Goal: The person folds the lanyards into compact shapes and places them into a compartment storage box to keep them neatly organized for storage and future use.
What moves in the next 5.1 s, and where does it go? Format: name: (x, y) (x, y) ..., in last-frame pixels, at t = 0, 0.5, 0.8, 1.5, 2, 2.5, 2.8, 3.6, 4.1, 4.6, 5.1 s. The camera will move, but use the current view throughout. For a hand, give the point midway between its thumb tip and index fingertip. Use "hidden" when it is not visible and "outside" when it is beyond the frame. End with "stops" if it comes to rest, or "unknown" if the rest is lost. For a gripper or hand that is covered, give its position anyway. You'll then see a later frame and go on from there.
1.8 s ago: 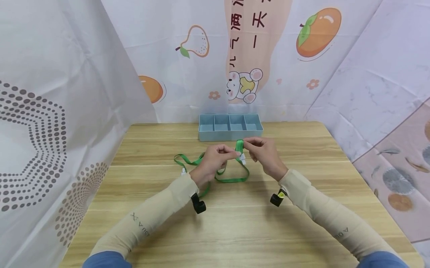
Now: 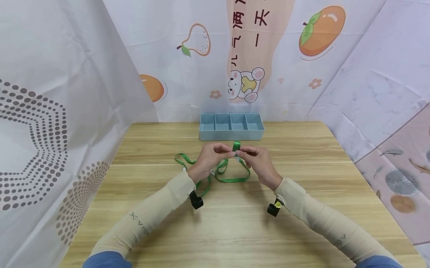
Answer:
green lanyard folded into a small bundle: (236, 148) (240, 149) (243, 148) (244, 152) (245, 150) (248, 142) (249, 136) (251, 123) (253, 121) (254, 119) (255, 117)
left hand: (232, 152) (209, 133) (200, 130) stops
right hand: (235, 150) (239, 153) (241, 153) (244, 157) (245, 155) (248, 145) (250, 139) (252, 126) (255, 123) stops

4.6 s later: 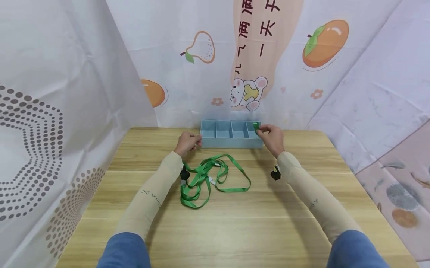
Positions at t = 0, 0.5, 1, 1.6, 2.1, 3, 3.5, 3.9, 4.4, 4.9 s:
green lanyard folded into a small bundle: (257, 127) (258, 126) (256, 127) (252, 133) stops
left hand: (200, 139) (200, 139) (200, 139) (199, 138) (199, 138) (200, 139) (199, 139) (198, 140) (197, 150) (207, 164)
right hand: (257, 129) (258, 129) (257, 130) (256, 135) (258, 133) (258, 128) (259, 137) (248, 158) (241, 175) (239, 186)

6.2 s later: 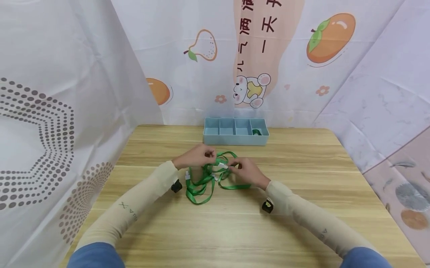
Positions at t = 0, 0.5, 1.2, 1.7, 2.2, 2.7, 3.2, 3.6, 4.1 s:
green lanyard with white clip: (206, 173) (208, 172) (215, 155) (218, 142) (214, 131) (213, 120) (208, 118) (213, 120) (208, 129)
tangled bunch of green lanyards: (216, 179) (216, 179) (216, 179) (216, 179) (216, 179) (235, 172) (239, 169) (238, 170) (235, 176)
left hand: (214, 161) (219, 157) (228, 120) (221, 96) (200, 75) (170, 59) (156, 55) (164, 64) (182, 75)
right hand: (225, 170) (228, 154) (227, 133) (220, 144) (226, 174) (249, 173) (260, 156) (252, 165) (242, 180)

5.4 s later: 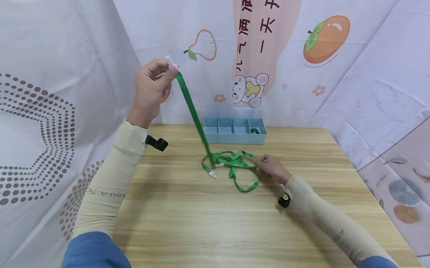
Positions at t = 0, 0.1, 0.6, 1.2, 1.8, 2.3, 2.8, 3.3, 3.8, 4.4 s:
green lanyard with white clip: (196, 119) (191, 123) (203, 123) (215, 124) (211, 124) (209, 120) (212, 126) (237, 124) (239, 131) (241, 132)
left hand: (174, 66) (179, 70) (192, 70) (214, 78) (202, 64) (199, 62) (183, 87) (212, 141) (231, 147) (240, 153)
right hand: (254, 166) (246, 166) (219, 145) (209, 113) (205, 142) (208, 148) (223, 146) (237, 123) (240, 109) (243, 106)

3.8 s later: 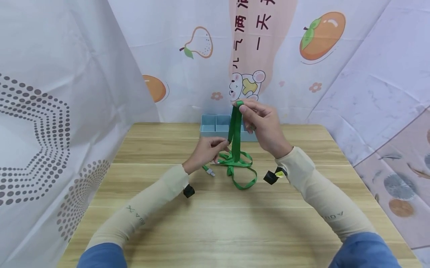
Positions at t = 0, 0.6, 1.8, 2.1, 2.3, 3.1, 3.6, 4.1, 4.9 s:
green lanyard with white clip: (236, 129) (238, 130) (243, 127) (244, 128) (244, 127) (244, 130) (241, 130) (242, 130) (246, 131)
left hand: (228, 145) (237, 151) (235, 157) (237, 160) (237, 154) (235, 158) (232, 155) (235, 160) (242, 164)
right hand: (236, 106) (240, 103) (248, 97) (250, 98) (250, 98) (253, 96) (251, 97) stops

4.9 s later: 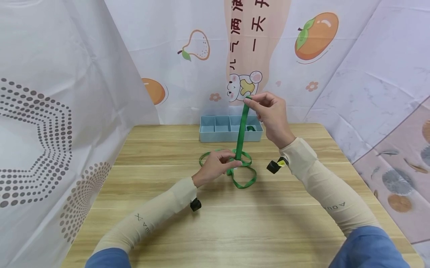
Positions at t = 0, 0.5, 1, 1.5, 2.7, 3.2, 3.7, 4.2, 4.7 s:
green lanyard with white clip: (243, 130) (244, 131) (241, 137) (245, 146) (245, 135) (247, 135) (244, 132) (245, 132) (245, 143)
left hand: (240, 163) (240, 165) (236, 164) (234, 171) (244, 133) (248, 137) (245, 132) (243, 127) (237, 130)
right hand: (246, 98) (248, 98) (249, 111) (256, 123) (247, 109) (247, 108) (245, 115) (242, 132) (243, 129)

